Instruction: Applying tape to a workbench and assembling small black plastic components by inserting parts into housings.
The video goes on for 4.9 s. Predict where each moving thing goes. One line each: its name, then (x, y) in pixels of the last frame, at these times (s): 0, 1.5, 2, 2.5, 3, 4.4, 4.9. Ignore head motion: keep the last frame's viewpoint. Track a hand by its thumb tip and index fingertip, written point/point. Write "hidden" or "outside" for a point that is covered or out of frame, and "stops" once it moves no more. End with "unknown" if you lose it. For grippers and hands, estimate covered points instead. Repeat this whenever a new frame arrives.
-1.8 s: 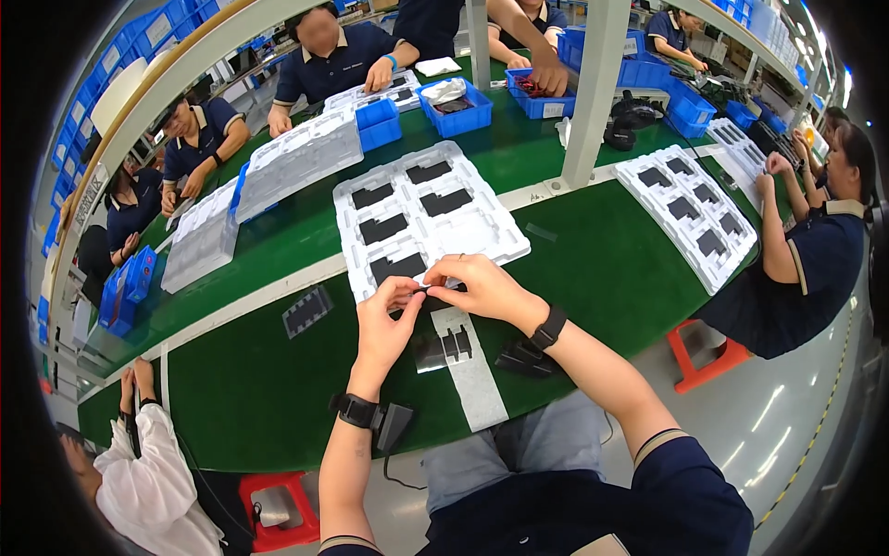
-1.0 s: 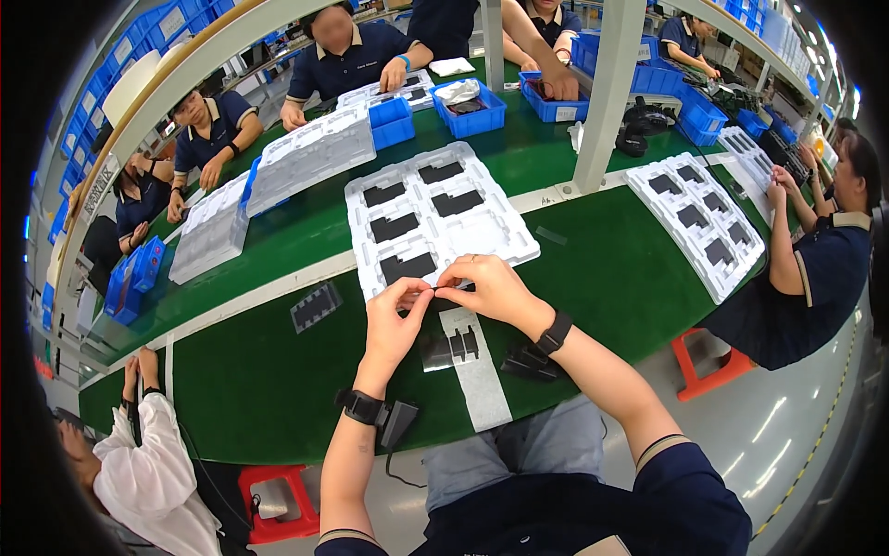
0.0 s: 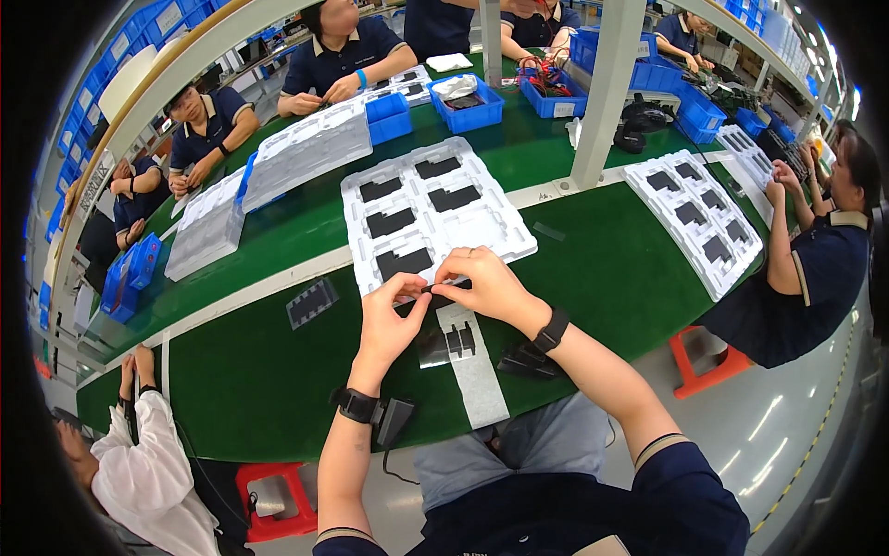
small black adhesive strip: (428, 289) (432, 290) (431, 290) (432, 289) (432, 289) (440, 257) (448, 249)
right hand: (439, 291)/(442, 283) (444, 293)/(450, 286) (444, 292)/(450, 286) (444, 295)/(450, 287) (444, 296)/(451, 288) (446, 267)/(454, 261) (451, 259)/(457, 248)

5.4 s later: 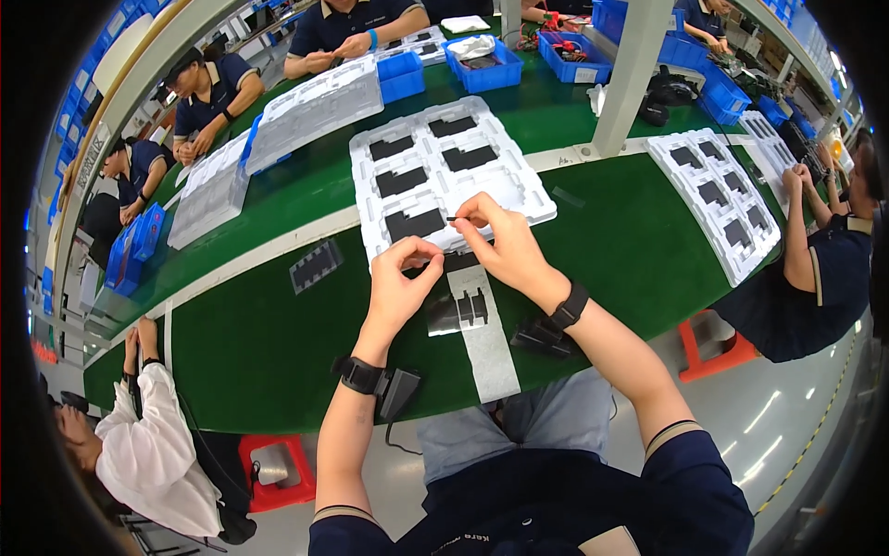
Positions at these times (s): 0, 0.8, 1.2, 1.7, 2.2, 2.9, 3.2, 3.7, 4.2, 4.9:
small black adhesive strip: (451, 220) (441, 247) stops
right hand: (460, 223)/(466, 213) (451, 245)/(453, 239) stops

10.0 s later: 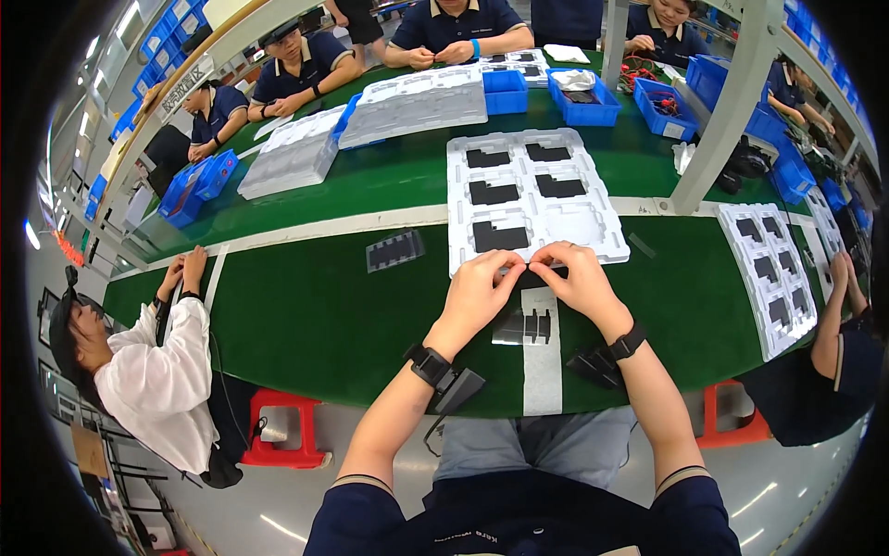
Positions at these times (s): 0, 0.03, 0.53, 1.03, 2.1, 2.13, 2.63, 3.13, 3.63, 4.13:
flat black L-shaped component: (536, 279) (536, 279) (536, 279) (536, 276) (543, 270) (543, 271) (559, 292) (557, 294) (555, 302) (553, 302)
left hand: (521, 269)/(517, 261) (521, 269)/(517, 261) (514, 269)/(513, 264) (519, 264)/(515, 253) (528, 278)/(531, 285) (528, 278)/(531, 285) (531, 277)/(541, 294) (528, 280)/(538, 296) (525, 283)/(527, 309) (526, 284)/(520, 309)
right hand: (535, 267)/(537, 262) (536, 267)/(538, 262) (532, 269)/(533, 263) (532, 276)/(532, 254) (544, 269)/(543, 237) (543, 269)/(543, 237) (567, 258)/(546, 242) (561, 259)/(543, 242) (553, 274)/(531, 251) (555, 269)/(531, 254)

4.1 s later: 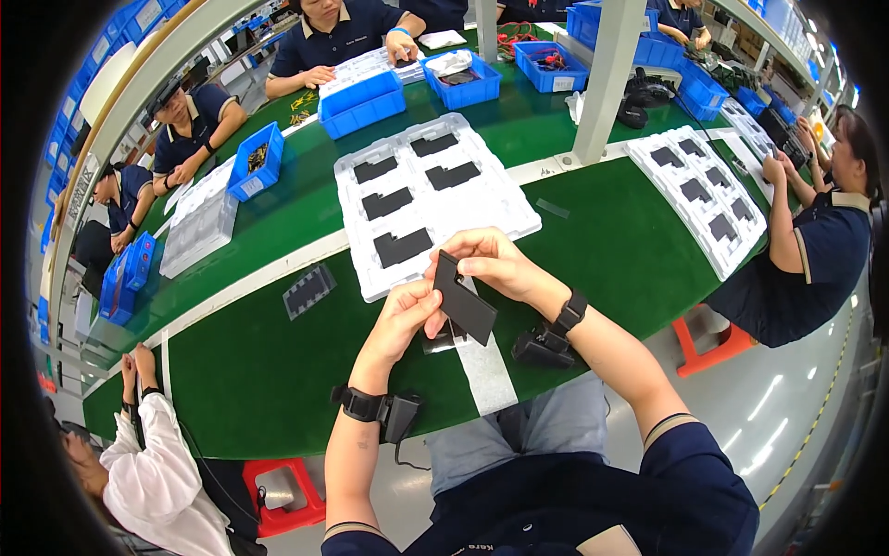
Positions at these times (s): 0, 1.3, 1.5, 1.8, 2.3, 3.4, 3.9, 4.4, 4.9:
flat black L-shaped component: (463, 302) (451, 308) (452, 308) (455, 311) (447, 287) (445, 286) (446, 291) (443, 308) (440, 309)
left hand: (436, 289)/(440, 315) (425, 281)/(439, 310) (425, 282)/(438, 313) (429, 285)/(439, 316) (423, 268)/(424, 297) (424, 272)/(415, 299) (417, 268)/(428, 294) (418, 277)/(427, 311) (417, 275)/(429, 306)
right hand: (459, 264)/(432, 256) (446, 277)/(426, 259) (449, 274)/(427, 262) (451, 277)/(430, 266) (439, 254)/(434, 263) (437, 250)/(441, 265) (447, 249)/(424, 246) (443, 272)/(427, 257) (444, 274)/(427, 256)

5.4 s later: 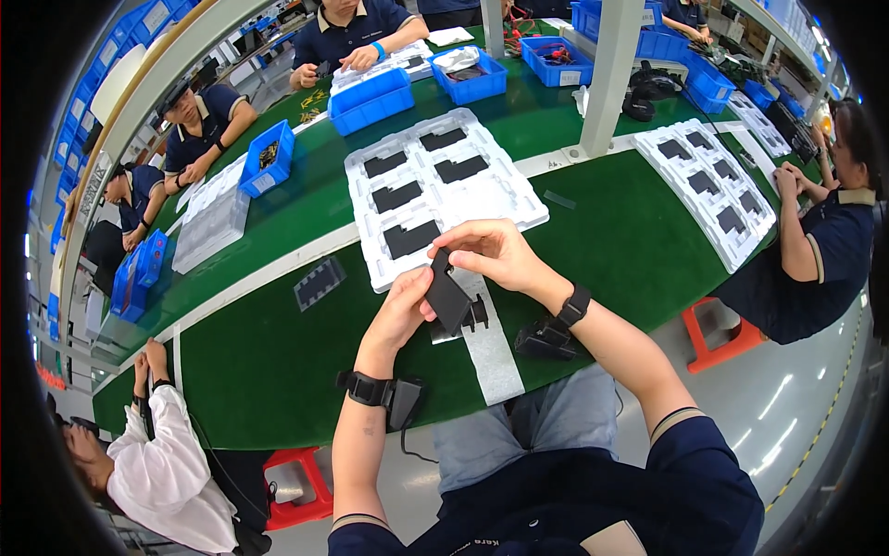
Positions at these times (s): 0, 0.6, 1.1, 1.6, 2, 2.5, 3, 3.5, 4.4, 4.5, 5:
flat black L-shaped component: (447, 296) (449, 288) (443, 273) (531, 324) (545, 344) (539, 350) (538, 352) (537, 348) (440, 255) (438, 256) (432, 256)
clear sheet with black stickers: (465, 317) (465, 317) (465, 317) (468, 315) (481, 352) (489, 358) (489, 360) (488, 355) (424, 212) (421, 207) (421, 204)
left hand: (424, 264)/(434, 296) (425, 261)/(440, 291) (412, 247)/(430, 282) (467, 305)/(465, 288) (481, 343)/(476, 339) (485, 347)/(480, 335) (485, 349)/(480, 336) (485, 346)/(480, 332) (440, 252)/(429, 236) (438, 251)/(428, 233) (434, 254)/(422, 233)
right hand: (451, 260)/(435, 245) (454, 253)/(433, 214) (465, 289)/(427, 217) (542, 353)/(514, 296) (556, 377)/(532, 334) (554, 385)/(524, 345) (551, 388)/(522, 347) (550, 383)/(522, 343) (448, 247)/(440, 228) (448, 244)/(440, 228) (453, 235)/(445, 224)

